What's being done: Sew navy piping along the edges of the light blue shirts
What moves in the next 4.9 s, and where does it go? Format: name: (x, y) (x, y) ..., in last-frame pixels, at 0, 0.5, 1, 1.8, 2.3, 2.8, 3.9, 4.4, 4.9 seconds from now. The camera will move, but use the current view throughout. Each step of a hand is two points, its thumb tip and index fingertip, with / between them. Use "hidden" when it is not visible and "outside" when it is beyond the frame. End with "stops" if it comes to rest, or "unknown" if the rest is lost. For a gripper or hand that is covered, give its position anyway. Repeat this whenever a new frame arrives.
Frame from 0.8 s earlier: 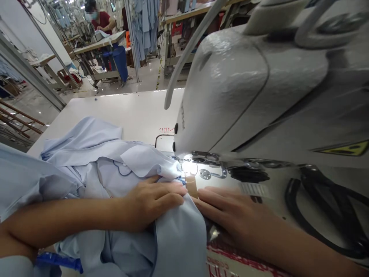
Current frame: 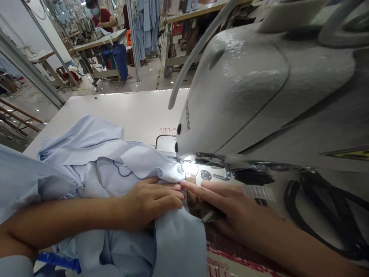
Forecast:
light blue shirt: (122, 183) (116, 212) (120, 179) (120, 178) (119, 180) (116, 176) (121, 171) (118, 209) (119, 215)
small metal thread snips: (209, 215) (196, 210) (197, 210) (198, 212) (203, 214) (207, 204) (211, 213) (210, 208) (202, 205)
left hand: (175, 208)/(182, 208) (172, 182)/(164, 168) (193, 204)/(183, 189) (177, 189)/(184, 186) (176, 194)/(181, 191) (169, 178)/(184, 176) (174, 175)/(185, 176) (173, 182)/(184, 178) (171, 188)/(183, 182)
right hand: (208, 204)/(180, 184) (208, 201)/(184, 184) (211, 199)/(185, 185) (213, 198)/(185, 185) (207, 197)/(179, 179) (209, 193)/(184, 172) (207, 202)/(184, 179) (202, 199)/(184, 178) unknown

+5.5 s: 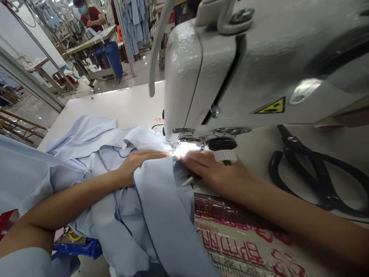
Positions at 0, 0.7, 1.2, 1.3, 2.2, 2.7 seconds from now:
light blue shirt: (121, 191) (120, 167) (122, 171) (122, 174) (116, 171) (118, 168)
small metal thread snips: (189, 181) (218, 225) (191, 183) (191, 180) (193, 182) (194, 184)
left hand: (160, 170)/(170, 160) (169, 196)/(173, 191) (165, 209)/(175, 204) (167, 209)/(177, 204) (164, 206)/(172, 204) (165, 197)/(179, 195)
right hand: (193, 160)/(184, 162) (208, 200)/(189, 197) (194, 169)/(179, 166) (196, 169)/(179, 165) (193, 181)/(177, 177) (199, 170)/(178, 166)

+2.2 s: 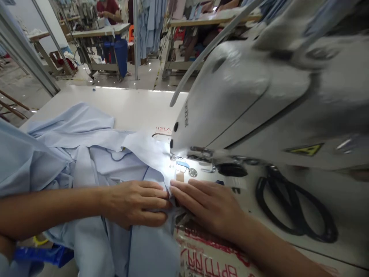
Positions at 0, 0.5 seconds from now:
left hand: (156, 219)/(163, 216) (159, 210)/(172, 209)
right hand: (187, 196)/(172, 189) (194, 186)/(175, 178)

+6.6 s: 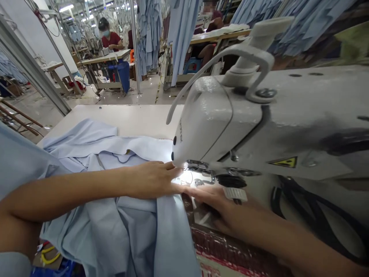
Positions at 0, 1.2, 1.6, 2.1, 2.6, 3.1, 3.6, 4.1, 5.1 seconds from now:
light blue shirt: (118, 200) (122, 181) (123, 193) (121, 188) (120, 180) (120, 180) (109, 183) (120, 197) (112, 211)
small metal thread snips: hidden (212, 249) (216, 231) (218, 245) (213, 251) (205, 236) (200, 223) (192, 225) outside
left hand: (171, 187)/(177, 189) (183, 217)/(169, 220) (181, 214)/(175, 220) (182, 220)/(174, 220) (173, 199)/(172, 203) (160, 194)/(173, 195) (157, 234)/(168, 225) (175, 171)/(171, 167) (172, 220)/(162, 198)

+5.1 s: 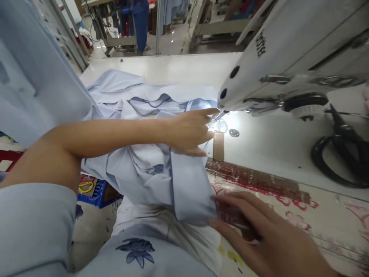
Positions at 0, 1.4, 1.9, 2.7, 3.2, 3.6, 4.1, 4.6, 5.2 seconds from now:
light blue shirt: (144, 150) (147, 146) (146, 140) (147, 145) (151, 147) (155, 141) (161, 141) (162, 139) (165, 143)
small metal thread snips: (239, 223) outside hidden hidden (236, 178) (235, 175) (239, 177) (245, 177) (241, 176)
left hand: (202, 156)/(192, 141) (167, 103)/(170, 103) (160, 171)/(152, 172) (185, 210)/(182, 206) (197, 213)/(187, 211) (193, 209)/(190, 205) (187, 207)/(182, 204) (200, 209)/(192, 206) (197, 211)/(189, 210)
right hand: (217, 214)/(214, 202) (206, 247)/(199, 237) (180, 237)/(168, 240) (208, 244)/(192, 240) (233, 160)/(210, 150) (233, 159)/(208, 149) (233, 161)/(210, 152) (234, 160)/(214, 150) (234, 158)/(211, 150)

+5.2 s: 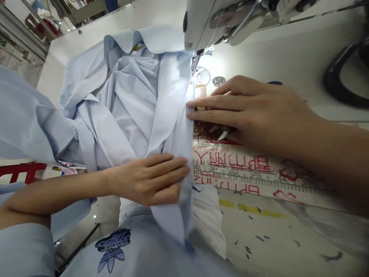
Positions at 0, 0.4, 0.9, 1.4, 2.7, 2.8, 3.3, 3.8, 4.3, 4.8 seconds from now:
light blue shirt: (133, 119) (129, 119) (130, 117) (128, 115) (126, 121) (125, 119) (125, 121) (126, 120) (128, 119) (127, 116)
small metal thread snips: (223, 135) (220, 133) (220, 134) (221, 133) (210, 216) (211, 209) (216, 173) (221, 135) (223, 138) (224, 139)
left hand: (172, 183)/(166, 183) (170, 185)/(167, 184) (173, 186)/(173, 180) (176, 184)/(174, 183) (168, 183)/(169, 181) (169, 184)/(171, 182) (177, 186)/(179, 180) (183, 185)/(179, 179) (178, 185)/(171, 181) (175, 178)/(171, 177)
right hand: (213, 116)/(189, 114) (216, 114)/(190, 114) (216, 114)/(189, 114) (226, 118)/(195, 113) (183, 213)/(183, 227) (176, 209)/(169, 216) (246, 213)/(198, 194) (208, 120)/(182, 114) (206, 122)/(185, 117) (205, 124)/(185, 117)

